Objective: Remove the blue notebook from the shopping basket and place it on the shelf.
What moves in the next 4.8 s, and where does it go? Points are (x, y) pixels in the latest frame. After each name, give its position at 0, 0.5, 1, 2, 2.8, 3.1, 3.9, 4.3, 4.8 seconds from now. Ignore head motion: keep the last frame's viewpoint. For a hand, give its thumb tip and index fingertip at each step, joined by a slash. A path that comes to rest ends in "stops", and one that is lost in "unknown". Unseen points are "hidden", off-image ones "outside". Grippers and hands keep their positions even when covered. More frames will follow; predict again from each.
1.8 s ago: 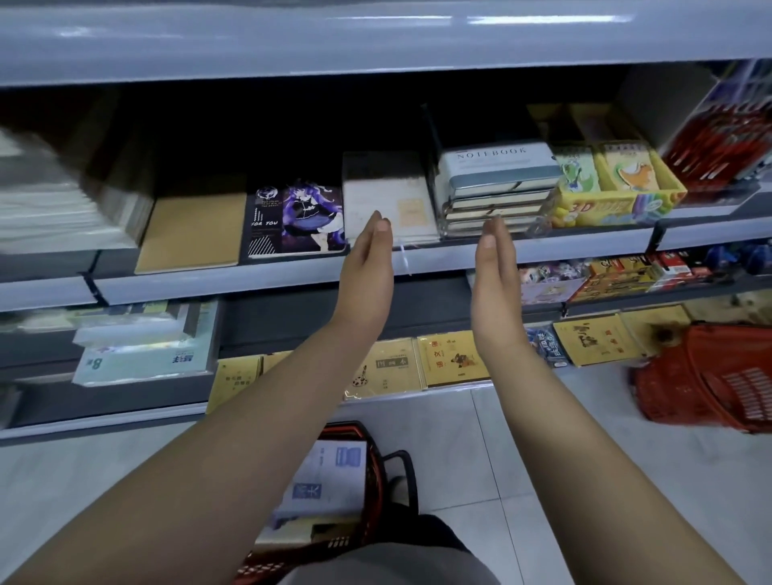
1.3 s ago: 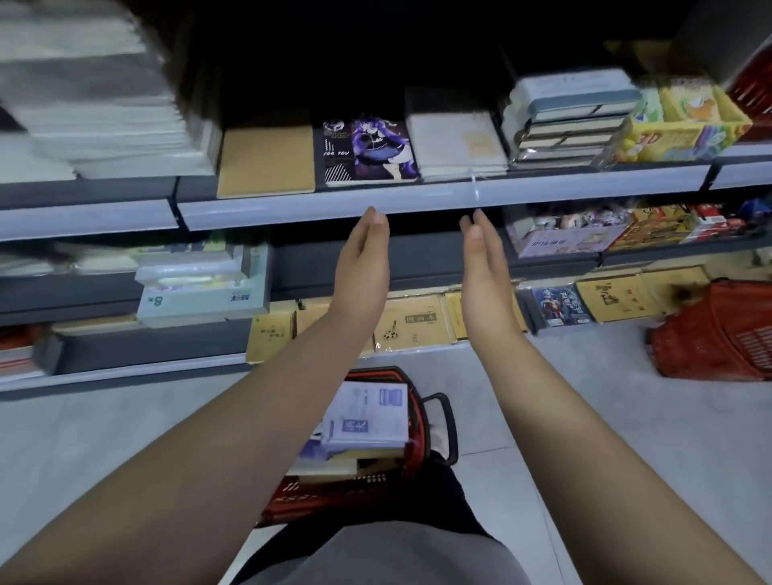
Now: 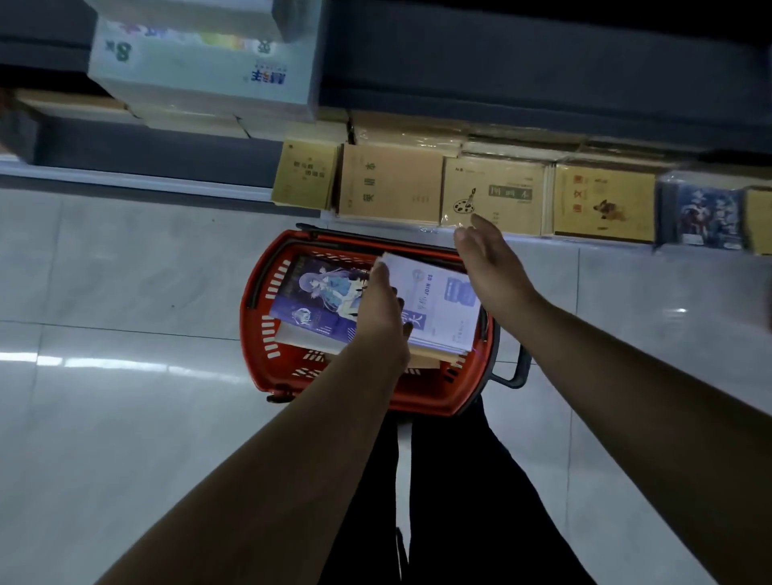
lavender "JOIN US" notebook: (425, 303) (422, 301) (418, 295) (415, 290) (410, 235) (436, 211) outside outside outside
left hand: (385, 263)/(390, 274) (385, 305)/(392, 324) (403, 315)/(405, 319) (403, 294)/(406, 292) (367, 220)/(378, 208) (374, 201)/(371, 178) outside outside outside
right hand: (457, 229)/(471, 211) (431, 265)/(443, 259) (425, 276)/(441, 266) (449, 277)/(444, 270) (471, 255)/(463, 237) (507, 236)/(496, 216) outside outside outside

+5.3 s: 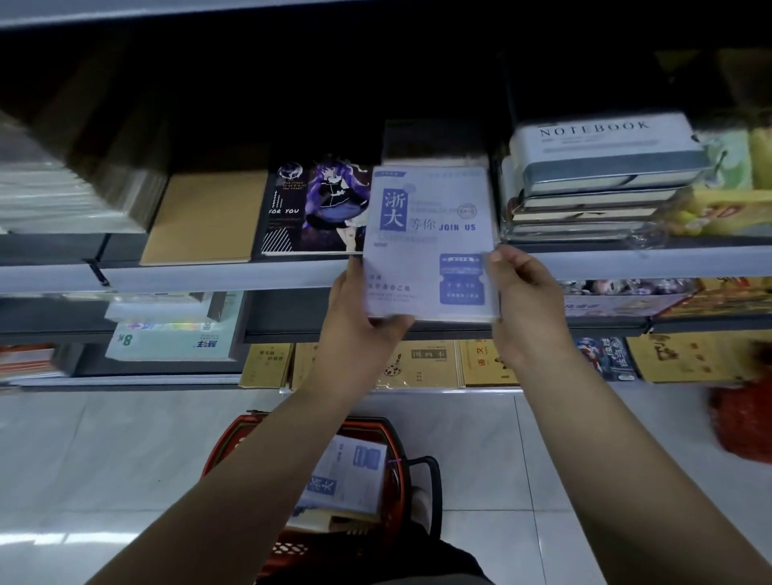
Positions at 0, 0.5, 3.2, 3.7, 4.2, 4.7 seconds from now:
lavender "JOIN US" notebook: (431, 241) (437, 211) (433, 177) stops
left hand: (408, 312)/(384, 255) (424, 273)/(403, 236) unknown
right hand: (484, 258)/(487, 250) (483, 276)/(467, 294) (411, 245)/(372, 242) (319, 336)/(308, 324) (303, 402)/(305, 397) (300, 434)/(303, 435)

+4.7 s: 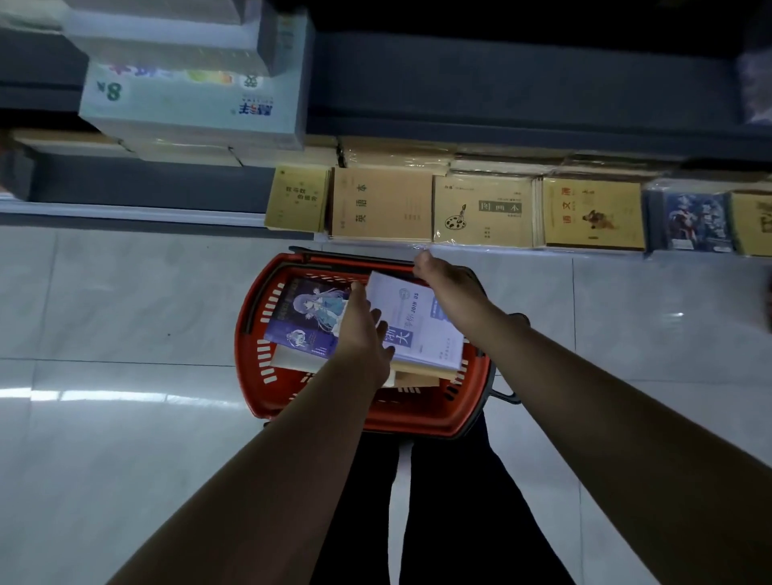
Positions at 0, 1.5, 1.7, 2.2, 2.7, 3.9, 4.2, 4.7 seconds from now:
lavender "JOIN US" notebook: (413, 320) (409, 315) (410, 318) (400, 297) (430, 269) hidden hidden hidden
left hand: (363, 279)/(372, 298) (398, 331)/(397, 327) (381, 323)/(386, 318) (347, 268)/(367, 281) (360, 233)/(371, 226) unknown
right hand: (420, 251)/(407, 262) (407, 300)/(409, 301) (426, 284)/(424, 295) (440, 273)/(430, 280) (491, 249)/(472, 252) outside outside outside

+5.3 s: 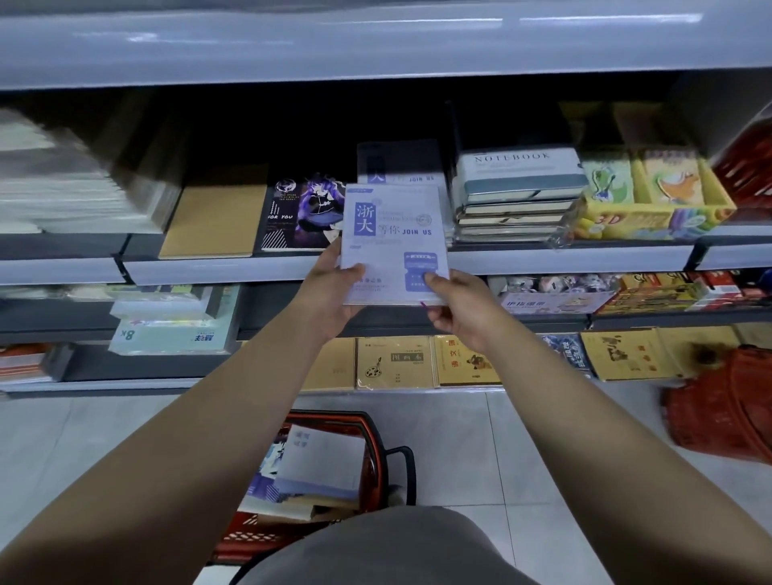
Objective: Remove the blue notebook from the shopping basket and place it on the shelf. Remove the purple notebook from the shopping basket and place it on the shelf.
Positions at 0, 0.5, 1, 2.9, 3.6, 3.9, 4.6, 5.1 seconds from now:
lavender "JOIN US" notebook: (393, 241) (396, 215) (399, 195) (409, 193) stops
left hand: (365, 269)/(360, 235) (392, 269)/(373, 231) (383, 247)/(370, 222) unknown
right hand: (425, 276)/(420, 281) (432, 256)/(429, 253) (435, 232)/(425, 245) (373, 256)/(336, 263) (266, 351)/(252, 355) (275, 370)/(267, 375) (292, 405)/(295, 412) (304, 411)/(313, 418)

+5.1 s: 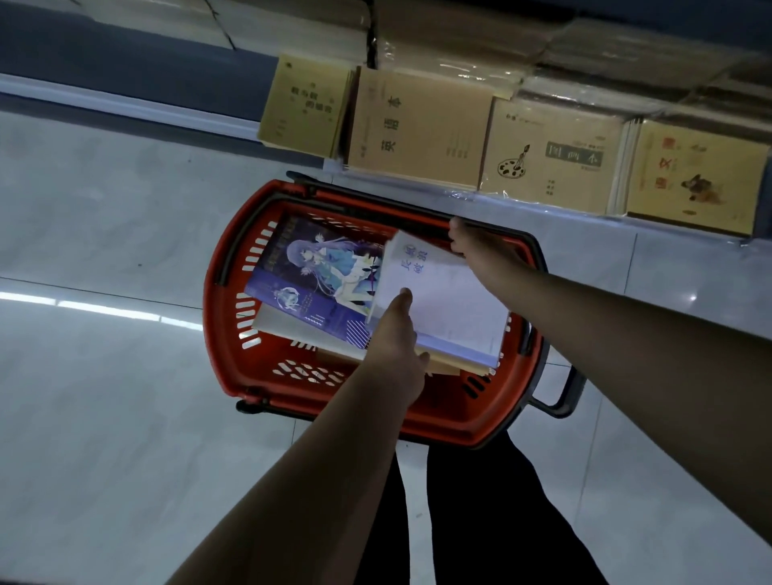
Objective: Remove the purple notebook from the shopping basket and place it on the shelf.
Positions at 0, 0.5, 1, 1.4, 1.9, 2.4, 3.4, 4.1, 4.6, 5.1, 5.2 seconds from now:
white notebook with purple spine: (442, 298) (440, 301) (444, 295) (450, 296) (435, 279) (435, 251) hidden hidden hidden hidden hidden
right hand: (451, 211)/(445, 228) (453, 236)/(458, 252) (456, 226)/(460, 255) (455, 249)/(453, 256) (495, 269)/(476, 252) (536, 253)/(531, 224) unknown

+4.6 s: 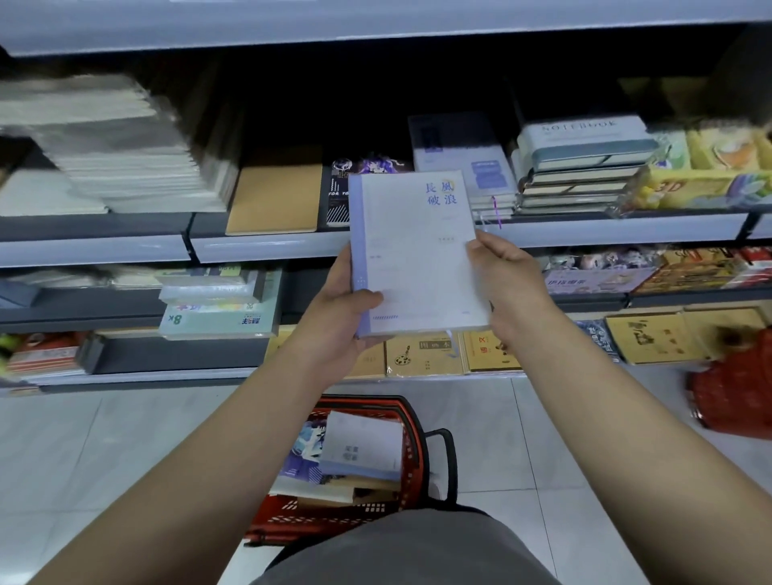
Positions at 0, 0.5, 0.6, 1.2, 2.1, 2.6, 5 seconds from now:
white notebook with purple spine: (417, 252) (456, 196) (455, 190) (466, 187) (474, 152) (474, 146) (435, 185)
left hand: (379, 302)/(378, 235) (421, 244)/(413, 193) (425, 236)/(420, 187) (425, 215)/(418, 188) (440, 202)/(433, 179) (437, 200)/(430, 178) unknown
right hand: (469, 239)/(468, 230) (500, 214)/(499, 202) (497, 217)/(495, 208) (481, 231)/(474, 238) (471, 198)/(462, 214) (468, 191)/(461, 210) (340, 316)/(324, 325)

